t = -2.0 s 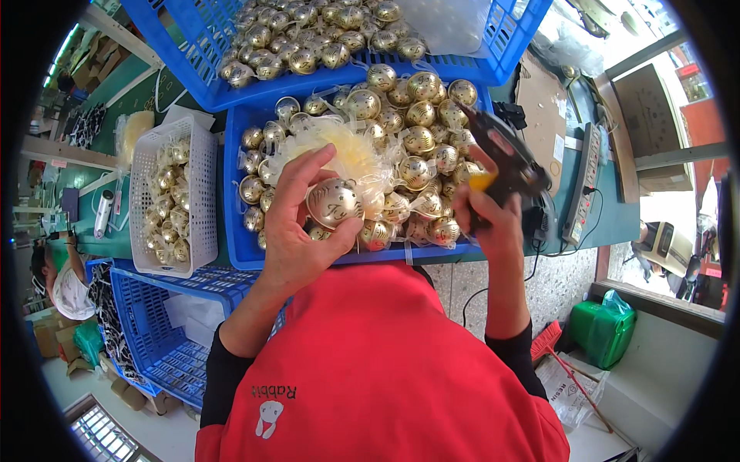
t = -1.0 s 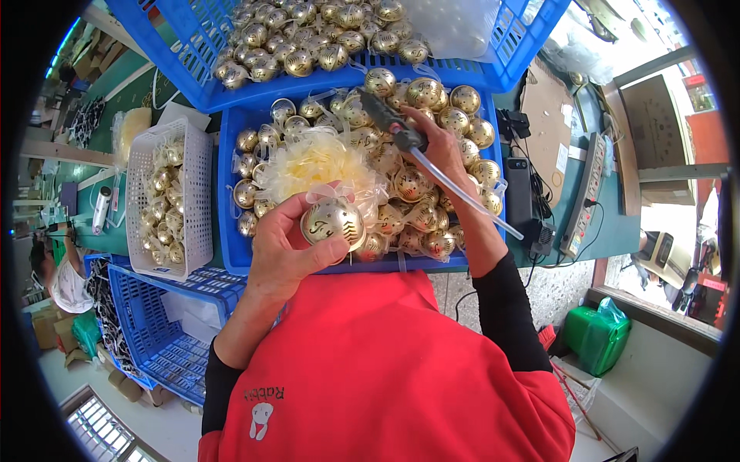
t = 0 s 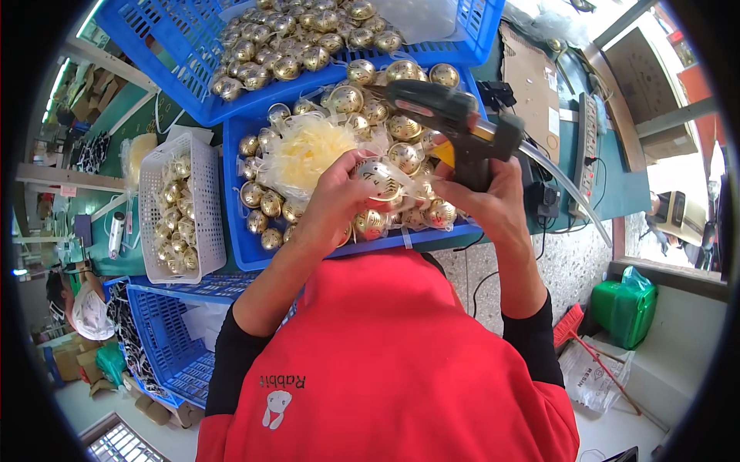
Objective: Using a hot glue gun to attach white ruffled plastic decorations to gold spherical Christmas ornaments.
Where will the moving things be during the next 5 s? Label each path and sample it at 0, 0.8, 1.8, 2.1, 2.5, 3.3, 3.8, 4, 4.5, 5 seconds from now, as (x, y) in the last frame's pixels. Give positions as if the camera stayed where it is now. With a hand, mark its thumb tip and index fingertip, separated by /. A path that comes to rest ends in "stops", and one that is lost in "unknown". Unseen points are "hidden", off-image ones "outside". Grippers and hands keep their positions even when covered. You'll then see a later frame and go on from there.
black hot glue gun: (453, 121) (436, 139) (425, 136) (427, 142) (429, 148) (446, 162) (492, 157) (469, 149) (458, 145) (456, 142)
gold ball ornament: (377, 185) (377, 205) (383, 205) (380, 209) (382, 212) (378, 213) (267, 214) (189, 221) hidden hidden
gold ball ornament: (249, 146) (249, 146) (249, 146) (249, 146) (249, 146) (249, 146) (249, 146) (249, 146) (249, 146) (271, 129)
sheer white ribbon bow: (399, 178) (388, 185) (387, 179) (388, 182) (391, 181) (388, 186) (262, 203) (186, 214) hidden hidden
left hand: (374, 176)/(381, 153) (381, 187)/(394, 179) (371, 178)/(396, 181) (364, 169)/(400, 179) (372, 176)/(393, 176) (356, 168)/(385, 167) (230, 200)/(253, 196) (169, 213)/(183, 208) (247, 157)/(243, 147) (274, 140)/(265, 120)
right hand: (438, 185)/(440, 143) (418, 195)/(425, 180) (408, 191)/(415, 167) (408, 196)/(415, 182) (406, 202)/(410, 185) (411, 200)/(424, 172) (458, 183)/(465, 177) (446, 183)/(451, 177) (433, 180)/(437, 175) (429, 182)/(436, 171)

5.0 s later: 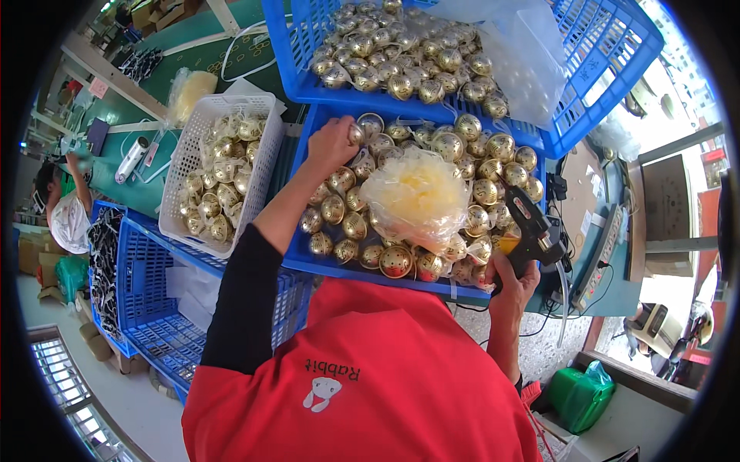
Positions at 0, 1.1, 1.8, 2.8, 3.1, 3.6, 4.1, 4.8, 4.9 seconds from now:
black hot glue gun: (532, 229) (552, 195) (557, 208) (521, 185) (559, 183) (497, 230) (495, 240) (490, 236) (490, 236)
gold ball ornament: (354, 134) (453, 217) (458, 238) (446, 254) (468, 254) (385, 227) (410, 225) (406, 220) (406, 218)
left hand: (352, 146)/(350, 122) (460, 209)/(455, 193) (481, 244)/(461, 216) (460, 258)/(463, 241) (485, 260)/(495, 243) (407, 240)/(401, 187) (431, 237)/(426, 184) (423, 230)/(419, 179) (424, 229)/(419, 178)
right hand: (500, 253)/(506, 245) (497, 224)/(513, 193) (509, 224)/(529, 202) (482, 220)/(496, 203) (508, 204)/(516, 191) (492, 267)/(480, 242) (485, 274)/(482, 251) (477, 268)/(475, 252) (478, 268)/(475, 253)

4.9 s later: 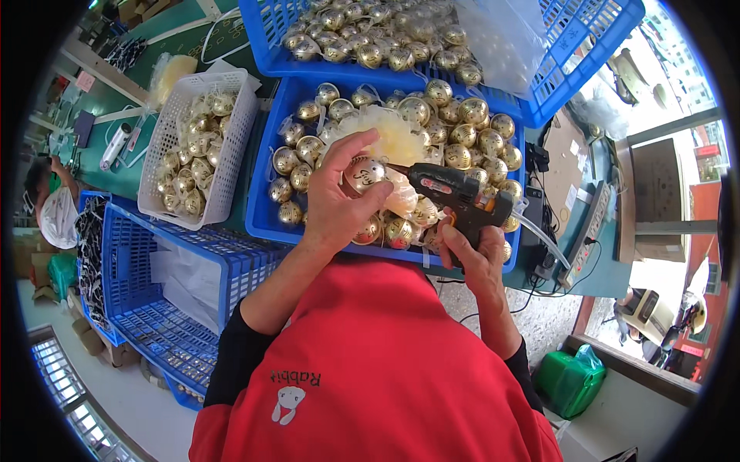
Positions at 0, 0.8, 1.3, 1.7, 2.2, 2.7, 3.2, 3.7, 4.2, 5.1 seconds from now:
black hot glue gun: (459, 195) (490, 166) (409, 119) (397, 121) (504, 128) (539, 139) (515, 137) (510, 170) (513, 165) (492, 172)
gold ball ornament: (365, 174) (297, 152) (286, 188) (298, 188) (317, 145) (419, 164) (419, 173) (426, 172) (418, 181) (418, 203)
sheer white ribbon bow: hidden hidden hidden hidden (434, 158) (468, 182) (455, 168) (446, 164) (446, 178) (433, 186)
left hand: (386, 187)/(377, 134) (304, 152)/(297, 130) (285, 180)/(297, 170) (297, 182)/(308, 167) (319, 143)/(327, 117) (412, 144)/(418, 135) (438, 174)/(432, 149) (436, 162)/(432, 145) (431, 174)/(429, 153) (421, 181)/(430, 167)
right hand: (446, 229)/(445, 214) (464, 197)/(462, 197) (393, 158)/(402, 134) (392, 154)/(405, 129) (450, 167)/(470, 131) (491, 188)/(496, 149) (476, 180)/(485, 152) (469, 191)/(491, 168) (464, 189)/(491, 162) (453, 200)/(475, 176)

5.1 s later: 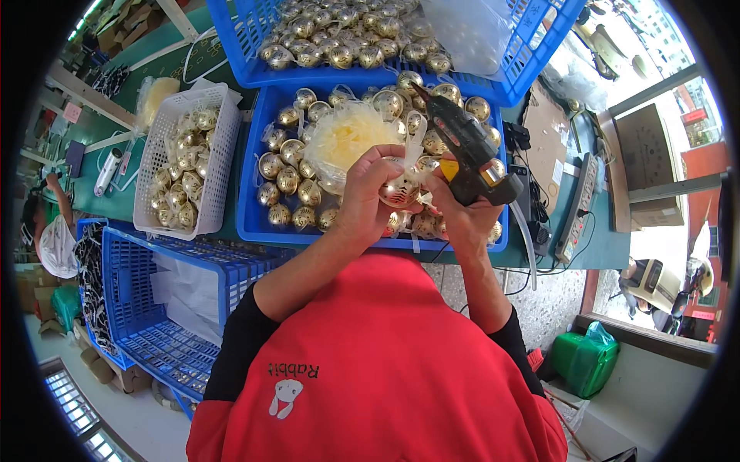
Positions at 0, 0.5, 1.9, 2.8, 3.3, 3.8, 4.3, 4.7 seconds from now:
black hot glue gun: (465, 148) (477, 149) (469, 164) (461, 143) (464, 147) (481, 153) (491, 161) (465, 118)
gold ball ornament: (397, 187) (396, 176) (387, 138) (186, 176) (155, 162) hidden hidden hidden
gold ball ornament: (274, 139) (274, 139) (274, 139) (274, 139) (274, 139) (278, 139) (274, 131) (312, 145)
sheer white ribbon bow: (409, 169) (416, 167) (404, 126) (189, 163) hidden hidden hidden hidden
left hand: (396, 165)/(405, 152) (376, 139)/(401, 147) (365, 121)/(383, 107) (185, 170)/(183, 166) (163, 170)/(146, 171) (300, 156)/(297, 137) (276, 138)/(266, 120) (295, 148)/(314, 116)
right hand: (430, 180)/(449, 154) (447, 174)/(458, 156) (440, 191)/(442, 172) (434, 171)/(434, 159) (436, 176)/(437, 164) (450, 183)/(453, 168) (460, 189)/(460, 172) (432, 153)/(432, 134)

